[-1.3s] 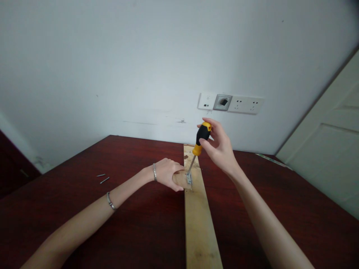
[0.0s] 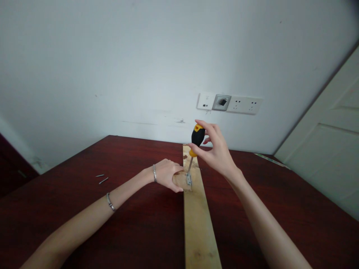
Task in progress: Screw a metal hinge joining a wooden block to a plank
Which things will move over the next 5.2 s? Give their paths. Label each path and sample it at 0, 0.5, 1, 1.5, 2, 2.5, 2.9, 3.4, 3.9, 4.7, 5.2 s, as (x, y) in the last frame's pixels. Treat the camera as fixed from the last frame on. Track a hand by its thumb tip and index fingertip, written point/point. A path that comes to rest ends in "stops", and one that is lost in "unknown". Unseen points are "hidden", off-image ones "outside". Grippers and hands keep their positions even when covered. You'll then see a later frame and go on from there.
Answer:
yellow and black screwdriver: (194, 150) (195, 150) (196, 148) (206, 162) (197, 179) stops
left hand: (182, 192)/(181, 174) (181, 191)/(181, 175) (182, 190)/(181, 173) (179, 185)/(179, 170) (179, 185)/(180, 169) (180, 186)/(180, 169) (180, 186)/(180, 170) (181, 188)/(180, 171) stops
right hand: (193, 144)/(195, 122) (194, 143)/(196, 123) (198, 140)/(202, 117) (202, 150)/(204, 142) (192, 169)/(193, 164) (189, 168)/(193, 159) (191, 164)/(189, 164) (189, 171)/(186, 172) (190, 172)/(187, 173) (191, 175)/(189, 174) (191, 175)/(190, 175)

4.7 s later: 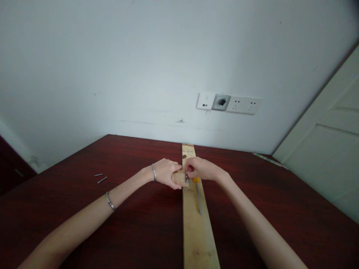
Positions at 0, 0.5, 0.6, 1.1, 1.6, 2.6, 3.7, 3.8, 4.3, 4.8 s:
right hand: (190, 174)/(188, 174) (190, 175)/(189, 174) (190, 175)/(189, 174) (190, 174)/(189, 173) (190, 174)/(188, 173) (191, 170)/(187, 170) stops

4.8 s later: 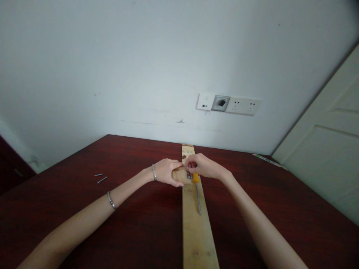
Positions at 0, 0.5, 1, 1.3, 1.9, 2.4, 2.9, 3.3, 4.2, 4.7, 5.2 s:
silver screw: (185, 168) (186, 169) (192, 157) (191, 157) (187, 156) (183, 156) (174, 145) (120, 152) (82, 184) stops
left hand: (182, 187)/(183, 169) (182, 187)/(182, 170) (183, 191)/(186, 171) (183, 193)/(187, 174) (185, 178)/(186, 166) (185, 160)/(184, 159) (173, 149)/(173, 149) (116, 154)/(117, 155) (77, 188)/(79, 188) (14, 209)/(17, 208) (73, 170)/(72, 171)
right hand: (189, 169)/(186, 171) (189, 169)/(186, 171) (191, 159)/(192, 159) (191, 160)/(192, 160) (189, 158)/(188, 158) (185, 157)/(183, 157) (191, 154)/(188, 150) (191, 155)/(189, 154) (189, 160)/(186, 160) (191, 161)/(188, 161) (193, 169)/(194, 160)

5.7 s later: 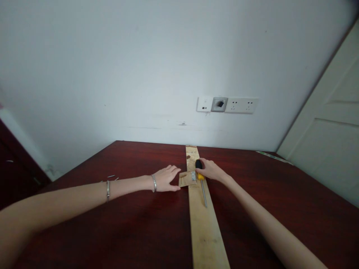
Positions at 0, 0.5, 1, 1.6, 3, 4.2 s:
yellow and black screwdriver: (201, 176) (201, 176) (203, 172) (202, 147) (198, 151) (194, 148)
small wooden block: (187, 179) (188, 178) (183, 176) (181, 175) (184, 175) (183, 171)
metal hinge: (194, 176) (194, 176) (189, 175) (186, 172) (191, 175) (190, 171)
left hand: (180, 189)/(181, 170) (188, 194)/(188, 172) (181, 188)/(184, 171) (178, 187)/(184, 169) (182, 186)/(187, 170) (182, 182)/(184, 167)
right hand: (197, 169)/(198, 164) (196, 170)/(197, 163) (198, 164)/(198, 155) (205, 144)/(215, 123) (200, 150)/(211, 126) (191, 143)/(196, 124)

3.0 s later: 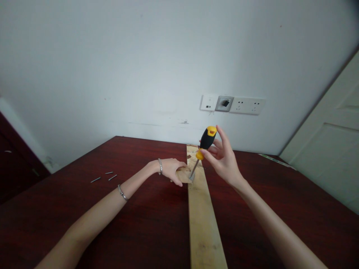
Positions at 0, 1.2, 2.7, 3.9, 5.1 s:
yellow and black screwdriver: (201, 153) (197, 149) (197, 149) (206, 166) (201, 177)
small wooden block: (183, 176) (183, 171) (184, 171) (182, 168) (182, 167)
metal hinge: (191, 176) (190, 172) (191, 172) (188, 167) (190, 168)
left hand: (181, 188)/(187, 170) (181, 183)/(184, 167) (184, 183)/(187, 167) (181, 179)/(183, 166) (181, 179)/(186, 161)
right hand: (203, 152)/(216, 127) (194, 144)/(200, 124) (196, 144)/(200, 123) (201, 156)/(203, 149) (189, 161)/(195, 168)

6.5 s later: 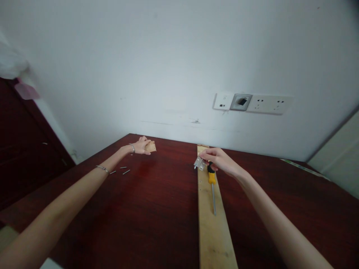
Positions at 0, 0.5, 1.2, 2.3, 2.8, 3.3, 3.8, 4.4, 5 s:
small wooden block: (150, 147) (136, 154) stops
metal hinge: (200, 164) (199, 164) (202, 162) (201, 162) (201, 163) (187, 166) (136, 188) (129, 189) (127, 190)
silver screw: (195, 167) (195, 167) (198, 165) (197, 162) (197, 163) (185, 156) (112, 160) (91, 181) (88, 182)
left hand: (150, 155)/(152, 144) (137, 160)/(137, 151) (140, 156)/(141, 141) (198, 165)/(194, 157) (199, 171)/(198, 164) (185, 160)/(184, 159) (114, 158)/(114, 160) (91, 180)/(93, 181) (43, 200)/(50, 197)
right hand: (197, 155)/(202, 162) (197, 155)/(202, 163) (201, 153)/(205, 161) (199, 153)/(202, 161) (198, 153)/(200, 159) (184, 159)/(187, 164) (132, 182)/(139, 185) (126, 186)/(128, 185) (154, 169)/(153, 171)

